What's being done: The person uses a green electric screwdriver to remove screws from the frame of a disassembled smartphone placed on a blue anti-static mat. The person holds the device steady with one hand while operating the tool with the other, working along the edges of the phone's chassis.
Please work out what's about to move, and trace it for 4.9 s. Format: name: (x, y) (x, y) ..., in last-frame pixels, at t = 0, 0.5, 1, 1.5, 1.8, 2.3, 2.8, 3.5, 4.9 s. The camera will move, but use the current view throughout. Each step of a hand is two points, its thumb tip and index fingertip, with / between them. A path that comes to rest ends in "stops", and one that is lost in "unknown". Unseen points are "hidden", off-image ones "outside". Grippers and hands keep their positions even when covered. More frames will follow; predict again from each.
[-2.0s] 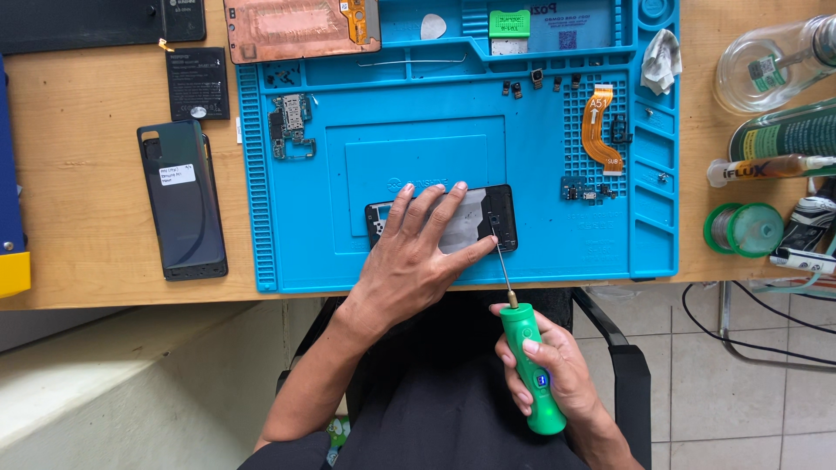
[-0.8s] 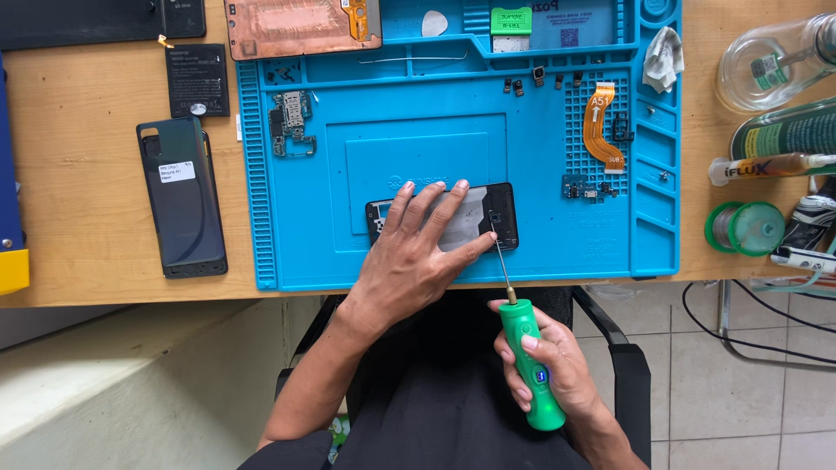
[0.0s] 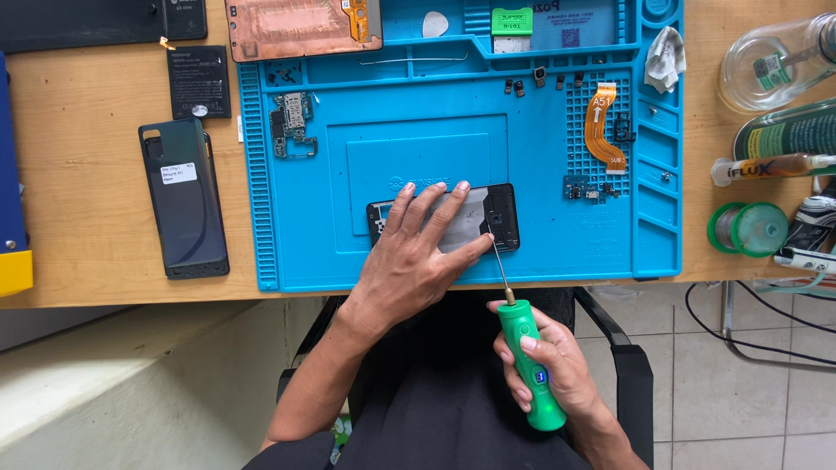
green electric screwdriver: (529, 360) (533, 362) (536, 364) (536, 361) (536, 360) (538, 355) (544, 351) (546, 349) (531, 366)
left hand: (470, 253)/(489, 235) (460, 255)/(496, 232) (463, 261)/(503, 233) (464, 263)/(505, 233) (464, 264)/(506, 232) (478, 261)/(508, 230) (481, 262)/(510, 229) (480, 257)/(503, 228) (465, 261)/(514, 239)
right hand: (519, 337)/(491, 306) (525, 339)/(497, 308) (528, 341)/(500, 308) (528, 339)/(501, 306) (529, 338)/(501, 305) (531, 331)/(503, 299) (541, 324)/(507, 294) (543, 319)/(508, 292) (523, 345)/(497, 309)

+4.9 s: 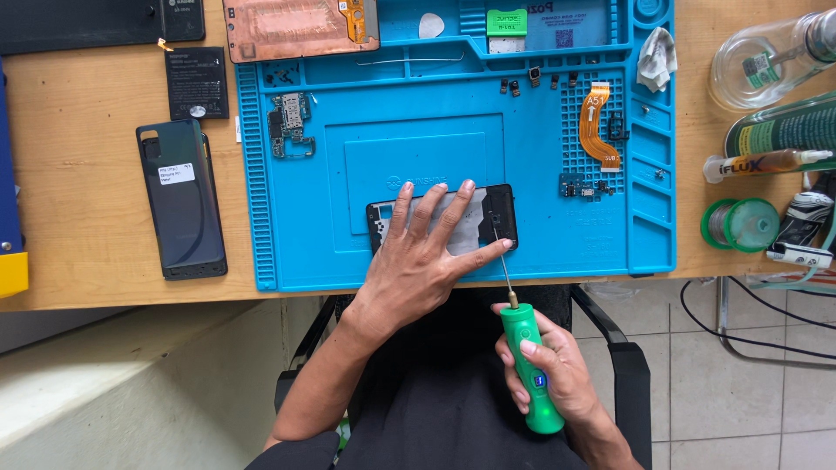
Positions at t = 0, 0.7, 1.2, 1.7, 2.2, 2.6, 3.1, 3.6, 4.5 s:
green electric screwdriver: (529, 363) (538, 349) (550, 344) (585, 323) (545, 344) (537, 354) (534, 349) (512, 361) (542, 350)
black and silver phone frame: (441, 221) (441, 221) (441, 222) (434, 231) (463, 228) (487, 231) (457, 235) (410, 250) (383, 245)
left hand: (463, 260)/(510, 237) (464, 258)/(507, 234) (486, 267)/(472, 209) (424, 272)/(397, 207) (482, 286)/(388, 196) (509, 289)/(467, 206) (464, 294)/(408, 209) (414, 313)/(344, 241) (368, 301)/(299, 226)
right hand: (521, 343)/(494, 308) (529, 321)/(500, 292) (546, 320)/(508, 285) (589, 299)/(552, 262) (536, 328)/(510, 281) (522, 339)/(497, 294) (513, 335)/(491, 294) (488, 352)/(465, 312) (525, 338)/(504, 291)

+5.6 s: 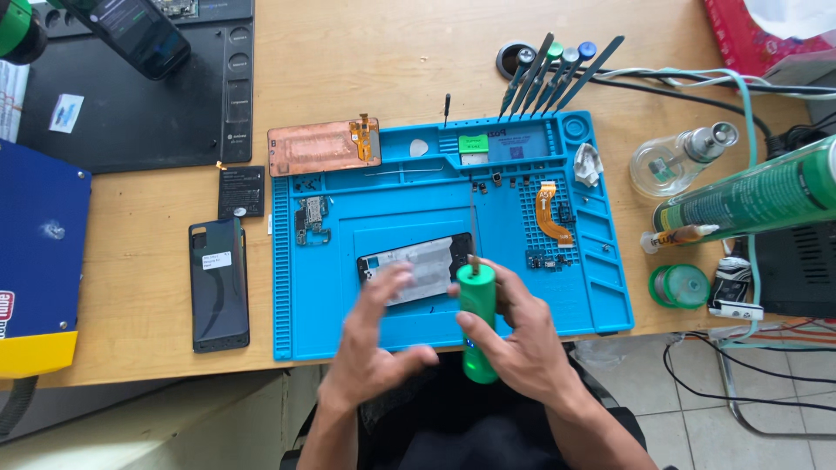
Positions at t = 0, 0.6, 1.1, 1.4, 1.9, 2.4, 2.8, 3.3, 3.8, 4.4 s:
green electric screwdriver: (477, 313) (408, 178) (401, 184) (398, 183) (400, 185) (390, 173) (371, 166) (376, 170) (396, 185) (398, 191)
metal tweezers: (532, 73) (532, 73) (533, 59) (522, 50) (555, 51) (482, 107) (450, 141) (460, 133) (455, 137) (469, 143)
left hand: (437, 360)/(412, 277) (439, 185)/(429, 155) (427, 187)/(419, 169) (423, 188)/(415, 171) (426, 191)/(417, 175) (414, 186)/(403, 175) (396, 179)/(384, 164) (398, 185)/(388, 168) (412, 200)/(406, 180) (406, 200)/(402, 173)
right hand: (459, 318)/(469, 260) (514, 88)/(528, 73) (535, 75)/(553, 59) (513, 88)/(527, 74) (542, 74)/(543, 68) (489, 179)/(477, 101) (557, 224)/(443, 140) (467, 159)/(470, 129) (462, 161)/(463, 139) (479, 166)/(479, 170)

